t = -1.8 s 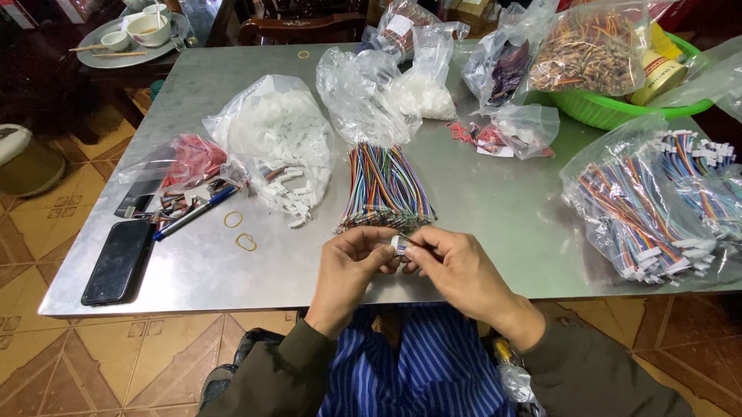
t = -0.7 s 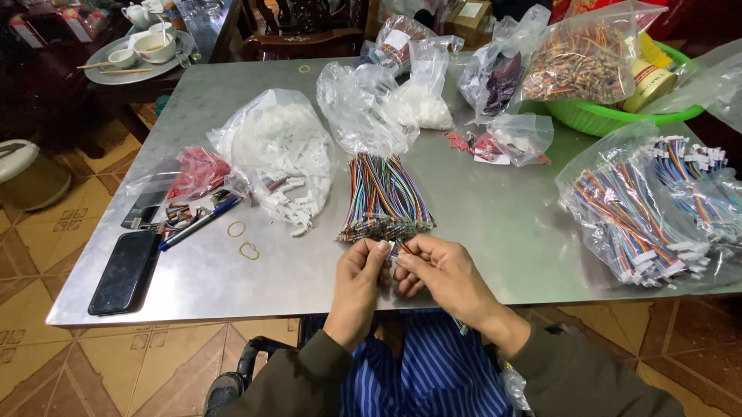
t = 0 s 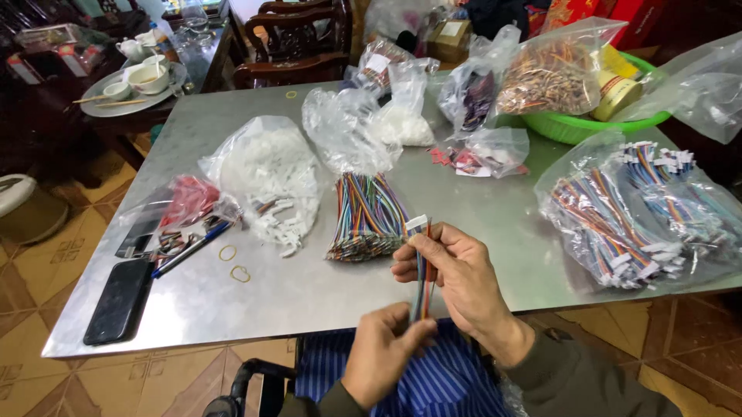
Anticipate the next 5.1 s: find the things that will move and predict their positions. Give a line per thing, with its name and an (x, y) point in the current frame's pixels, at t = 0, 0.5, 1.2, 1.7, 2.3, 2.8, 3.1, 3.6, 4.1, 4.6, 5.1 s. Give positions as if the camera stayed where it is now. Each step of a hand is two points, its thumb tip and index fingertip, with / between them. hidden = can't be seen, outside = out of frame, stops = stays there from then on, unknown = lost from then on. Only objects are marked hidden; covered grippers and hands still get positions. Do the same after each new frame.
rainbow ribbon cable: (423, 278) (390, 253) (409, 329) (426, 307) (438, 315) (431, 325) (429, 324) (432, 325) (429, 326) (398, 282) (428, 248)
left hand: (433, 322)/(429, 335) (411, 304)/(409, 312) (388, 276)/(383, 264) (386, 276)/(389, 270) (376, 275)/(379, 264) (373, 273)/(376, 263) (373, 272)/(376, 264) (376, 273)/(379, 264) (385, 278)/(384, 263) (383, 276)/(381, 264) (385, 275)/(383, 255)
right hand: (416, 238)/(409, 246) (391, 271)/(392, 275) (384, 287)/(387, 297) (396, 266)/(395, 272) (407, 255)/(401, 257) (391, 276)/(391, 282) (393, 275)/(391, 281) (394, 272)/(394, 281) (395, 274)/(393, 282) (390, 273)/(393, 283) (418, 241)/(413, 247)

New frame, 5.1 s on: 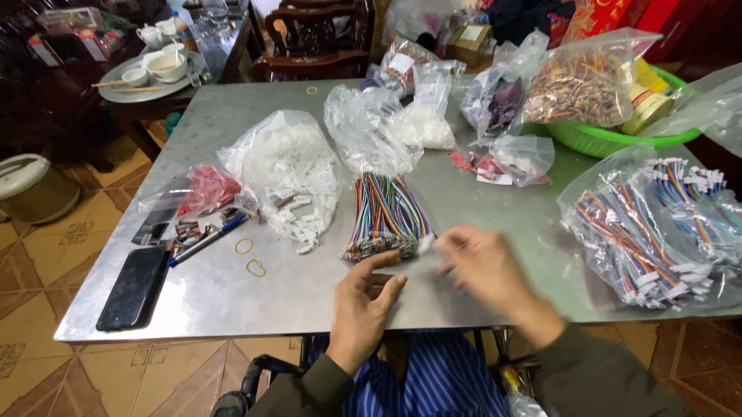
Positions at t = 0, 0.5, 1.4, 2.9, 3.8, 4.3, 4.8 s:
rainbow ribbon cable: (446, 253) (517, 235) stops
rainbow ribbon cable: hidden hidden (417, 240) (431, 261) (428, 335) (426, 286) (441, 281)
left hand: (402, 277)/(400, 256) (400, 276)/(403, 279) (415, 287)/(412, 287) (422, 303)/(415, 313) (406, 278)/(397, 284) (393, 270)/(387, 280) (310, 258)/(301, 253)
right hand: (437, 245)/(431, 250) (419, 229)/(429, 217) (413, 273)/(420, 279) (414, 268)/(423, 267) (396, 296)/(391, 302) (398, 283)/(403, 290) (413, 272)/(416, 281)

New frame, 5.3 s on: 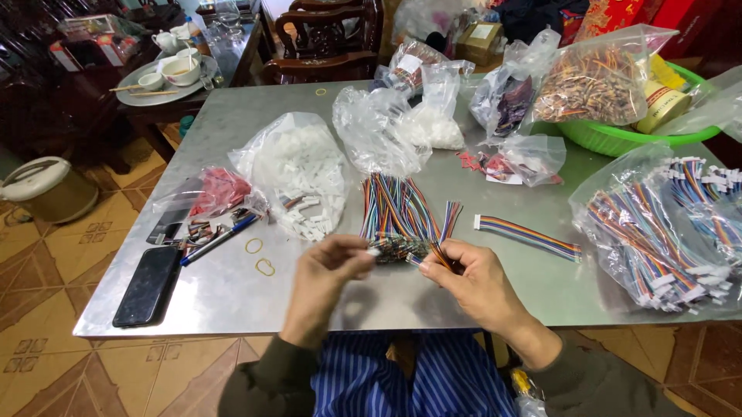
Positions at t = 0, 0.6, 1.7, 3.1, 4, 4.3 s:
rainbow ribbon cable: (446, 264) (433, 268) (432, 270) (423, 270) stops
white plastic connector housing: (373, 251) (401, 262) (407, 268) (405, 270) (406, 267) (404, 263)
left hand: (375, 258)/(369, 244) (398, 263)/(402, 253) (404, 270)/(408, 256) (405, 273)/(407, 256) (402, 266)/(406, 262) (401, 264)/(403, 282)
right hand: (422, 266)/(426, 273) (417, 272)/(415, 277) (419, 274)/(425, 287) (419, 274)/(410, 280) (418, 275)/(412, 287) (409, 277)/(410, 290)

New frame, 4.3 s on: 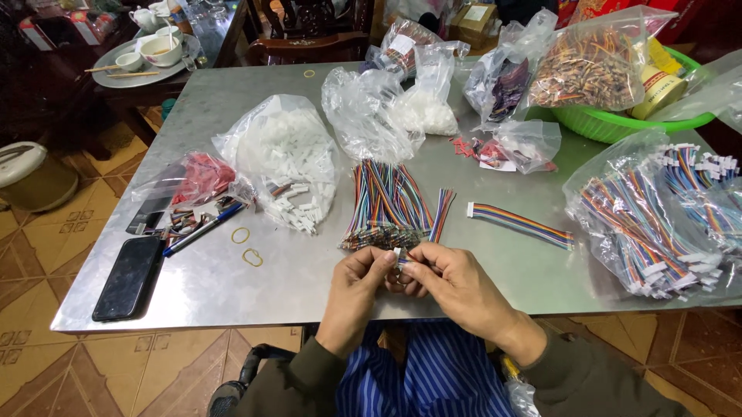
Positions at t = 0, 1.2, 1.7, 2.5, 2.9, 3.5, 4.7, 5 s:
rainbow ribbon cable: (415, 262) (414, 265) (412, 265) (402, 228) (445, 258) (433, 323) (456, 312) (458, 316)
white plastic connector housing: (398, 253) (398, 255) (397, 254) (387, 172) (445, 198) (468, 366) (401, 262) (403, 262)
left hand: (394, 253)/(396, 272) (391, 256)/(394, 271) (390, 254)/(392, 271) (419, 278)/(414, 289) (451, 313)/(437, 324) (411, 267)/(406, 268) (396, 260)/(402, 254) (398, 261)/(403, 255)
right hand: (402, 266)/(403, 280) (403, 261)/(408, 271) (399, 270)/(409, 283) (411, 268)/(412, 270) (451, 227)/(453, 230) (405, 277)/(411, 286) (418, 262)/(415, 267) (418, 263)/(416, 272)

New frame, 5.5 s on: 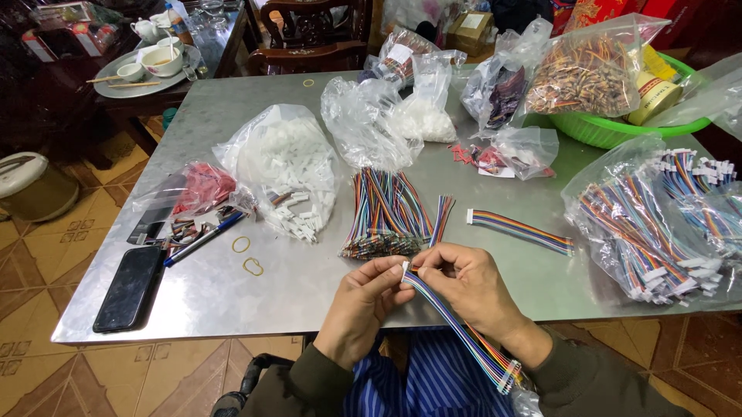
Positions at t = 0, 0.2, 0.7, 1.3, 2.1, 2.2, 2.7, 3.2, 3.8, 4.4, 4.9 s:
rainbow ribbon cable: (461, 324) (457, 328) (449, 313) (449, 310) (458, 305) (455, 304) (523, 248) stops
rainbow ribbon cable: (441, 224) (441, 224) (441, 224) (441, 224) (441, 224) (441, 224) (454, 227) (442, 220) (406, 252) (433, 260) (437, 265)
white plastic connector housing: (406, 270) (407, 266) (403, 266) (402, 265) (394, 268) (393, 267) (494, 204) stops
left hand: (401, 270)/(406, 263) (408, 274)/(407, 262) (404, 272)/(403, 263) (401, 272)/(399, 263) (391, 264)/(389, 258) (390, 263)/(384, 257) (446, 284)/(437, 255) (439, 269)/(442, 268) (411, 302)/(396, 265) (413, 313)/(396, 263) (420, 319)/(400, 260)
right hand: (419, 269)/(422, 282) (423, 269)/(423, 282) (413, 271)/(414, 281) (409, 273)/(410, 279) (415, 287)/(428, 289) (414, 288)/(424, 292) (502, 234)/(518, 228) (498, 241)/(512, 231) (408, 297)/(406, 302) (408, 298)/(399, 296) (407, 300)/(413, 308)

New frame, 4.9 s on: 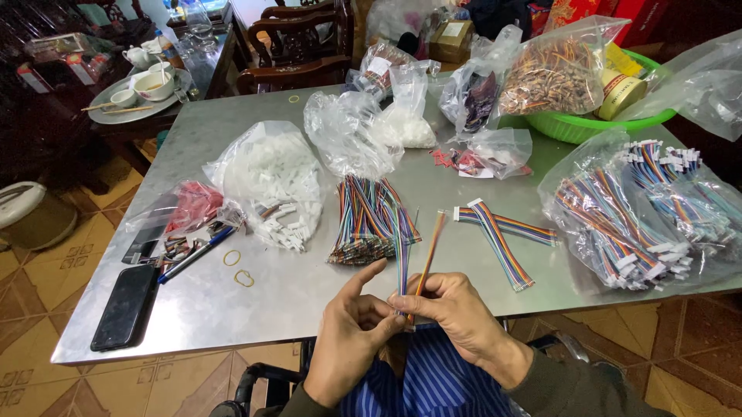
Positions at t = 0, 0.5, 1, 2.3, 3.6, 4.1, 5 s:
rainbow ribbon cable: (415, 264) (443, 291) (421, 332) (437, 299) (422, 278) (417, 280) (413, 278)
white plastic connector housing: hidden hidden hidden (296, 265) (380, 273) (385, 275) (390, 275)
left hand: (406, 318)/(385, 263) (429, 342)/(418, 284) (408, 290)/(399, 293) (300, 277)/(291, 249) (382, 279)/(382, 269) (382, 273)/(386, 264) (387, 282)/(390, 266)
right hand: (393, 301)/(399, 308) (432, 259)/(441, 258) (400, 309)/(412, 315) (405, 284)/(413, 292) (404, 280)/(402, 287) (398, 285)/(396, 293) (403, 282)/(416, 299)

